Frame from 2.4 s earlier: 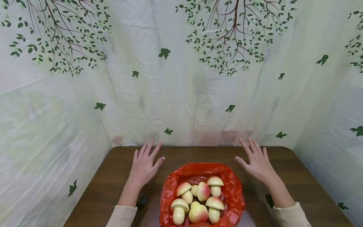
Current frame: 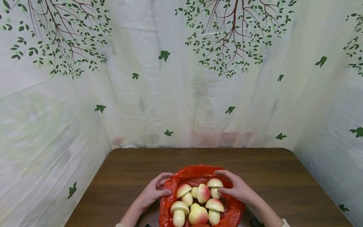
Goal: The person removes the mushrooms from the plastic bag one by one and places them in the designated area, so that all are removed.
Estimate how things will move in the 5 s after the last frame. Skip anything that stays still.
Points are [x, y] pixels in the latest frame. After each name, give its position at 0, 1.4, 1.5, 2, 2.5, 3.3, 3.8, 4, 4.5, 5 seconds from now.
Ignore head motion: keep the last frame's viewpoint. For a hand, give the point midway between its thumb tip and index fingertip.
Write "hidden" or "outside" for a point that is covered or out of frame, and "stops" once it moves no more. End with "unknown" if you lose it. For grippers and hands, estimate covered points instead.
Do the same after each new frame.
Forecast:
cream toy mushroom with pink-tinted cap: [215, 187] [215, 185] [216, 183] [218, 180] [222, 175] [229, 162] [233, 157] [235, 156] [235, 154] [236, 153]
right hand: [210, 180] [212, 179] [212, 179] [215, 175] [220, 171] [228, 159] [232, 154] [233, 152] stops

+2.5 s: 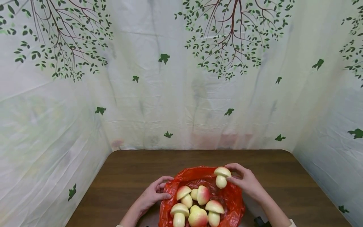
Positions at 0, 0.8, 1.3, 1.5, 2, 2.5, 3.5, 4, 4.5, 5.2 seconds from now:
cream toy mushroom with pink-tinted cap: [222, 176] [229, 164] [233, 159] [234, 157] stops
right hand: [220, 172] [227, 160] [231, 156] [232, 154] [234, 153] [233, 152] [234, 152] [234, 152] [235, 147] [226, 153]

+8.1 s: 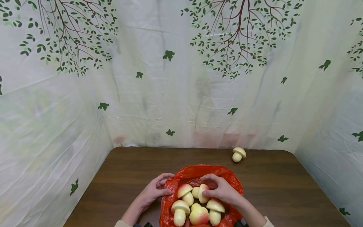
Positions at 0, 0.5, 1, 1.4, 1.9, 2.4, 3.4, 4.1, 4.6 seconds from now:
cream toy mushroom with pink-tinted cap: [201, 193] [202, 193] [202, 191] [204, 186] [208, 180] [214, 172] [230, 158] [245, 149] [250, 148]
right hand: [196, 185] [196, 188] [197, 186] [199, 182] [204, 175] [210, 168] [226, 155] [241, 146] [247, 145]

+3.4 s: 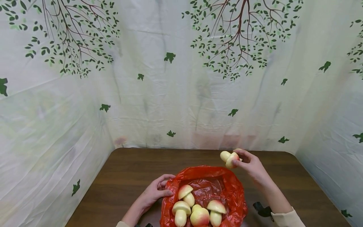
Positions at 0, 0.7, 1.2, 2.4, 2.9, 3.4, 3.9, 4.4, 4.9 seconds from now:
cream toy mushroom with pink-tinted cap: [230, 159] [246, 150] [250, 149] [253, 156] stops
right hand: [227, 156] [242, 147] [247, 146] [251, 153] [250, 153] [249, 153] [251, 149] [245, 146] [234, 153]

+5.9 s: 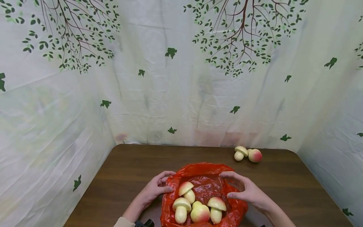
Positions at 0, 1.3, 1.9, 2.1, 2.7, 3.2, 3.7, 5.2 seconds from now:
cream toy mushroom with pink-tinted cap: [217, 209] [216, 209] [216, 209] [217, 207] [226, 188] [237, 173] [243, 167] [264, 152]
right hand: [219, 183] [210, 202] [211, 204] [213, 201] [224, 182] [235, 169] [241, 164] [261, 151]

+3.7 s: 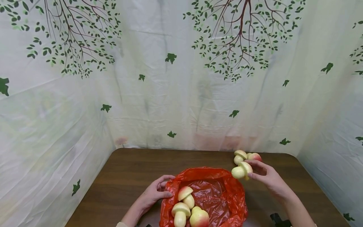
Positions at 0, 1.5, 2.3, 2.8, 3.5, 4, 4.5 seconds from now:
cream toy mushroom with pink-tinted cap: [243, 171] [263, 156] [268, 153] [269, 154] [268, 158] stops
right hand: [241, 167] [261, 154] [265, 150] [266, 151] [266, 156] stops

